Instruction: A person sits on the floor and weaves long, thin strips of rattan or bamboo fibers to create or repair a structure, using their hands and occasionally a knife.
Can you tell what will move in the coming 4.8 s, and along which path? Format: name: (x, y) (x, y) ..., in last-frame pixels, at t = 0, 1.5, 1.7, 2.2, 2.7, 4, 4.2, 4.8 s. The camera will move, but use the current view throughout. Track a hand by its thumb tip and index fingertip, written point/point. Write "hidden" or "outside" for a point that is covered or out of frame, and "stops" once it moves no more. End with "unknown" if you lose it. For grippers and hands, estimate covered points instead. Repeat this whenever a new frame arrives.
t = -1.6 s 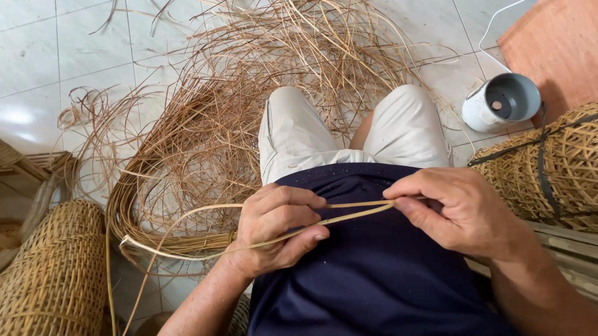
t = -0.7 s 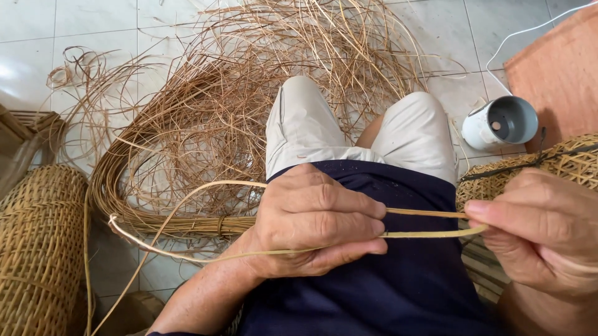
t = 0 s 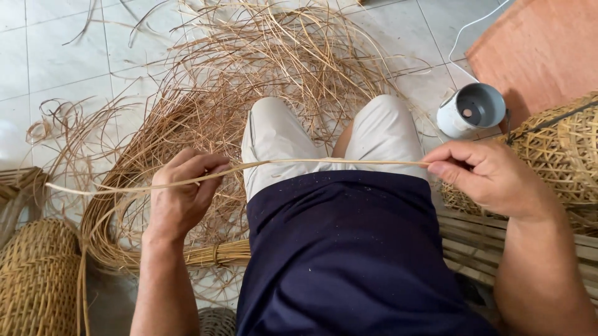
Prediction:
long thin rattan strip: (280, 161) (334, 162) (363, 177) (354, 187) (346, 199) (349, 186) (350, 182) (347, 187)
left hand: (226, 167)/(226, 159) (315, 175)/(313, 172) (351, 185)/(351, 182) (336, 192)/(332, 195) (335, 204)/(331, 210) (343, 190)/(343, 192) (352, 189)/(353, 190) (341, 192)/(346, 185)
right hand: (436, 171)/(423, 167) (445, 174)/(439, 155) (384, 185)/(372, 169) (365, 192)/(358, 176) (349, 195)/(355, 201) (364, 192)/(351, 199) (361, 192)/(349, 197) (356, 191)/(347, 193)

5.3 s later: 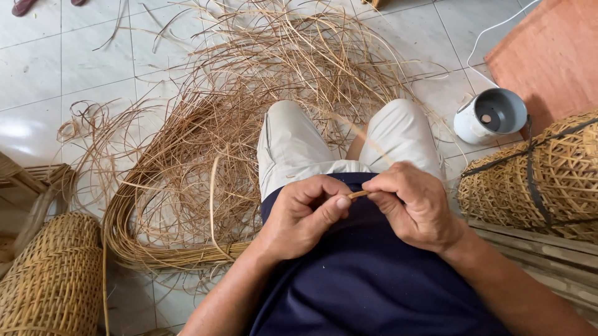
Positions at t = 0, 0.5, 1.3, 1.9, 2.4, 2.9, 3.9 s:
long thin rattan strip: (357, 194) (360, 204) (371, 226) (359, 227) (347, 220) (317, 211) (315, 200)
left hand: (346, 202)/(350, 206) (348, 214)/(350, 217) (368, 231)/(370, 238) (355, 234)/(359, 238) (326, 228)/(325, 238) (278, 229)/(279, 237) (276, 218)/(284, 221)
right hand: (368, 192)/(362, 186) (368, 204)/(363, 205) (373, 217)/(366, 224) (362, 217)/(359, 229) (372, 212)/(390, 231) (471, 145)/(494, 155) (390, 175)/(383, 163)

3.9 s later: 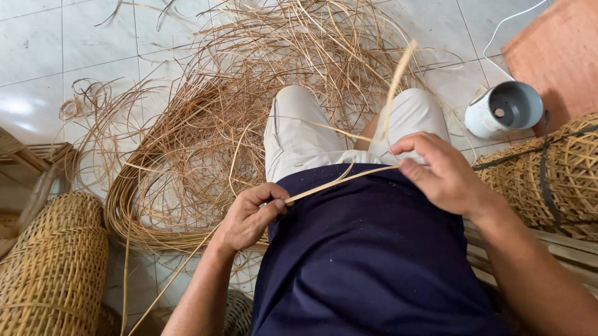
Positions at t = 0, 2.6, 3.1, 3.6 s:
long thin rattan strip: (322, 188) (385, 176) (369, 174) (366, 164)
left hand: (282, 205)/(290, 208) (363, 173)/(370, 171) (353, 168)/(357, 168) (347, 179)/(372, 154)

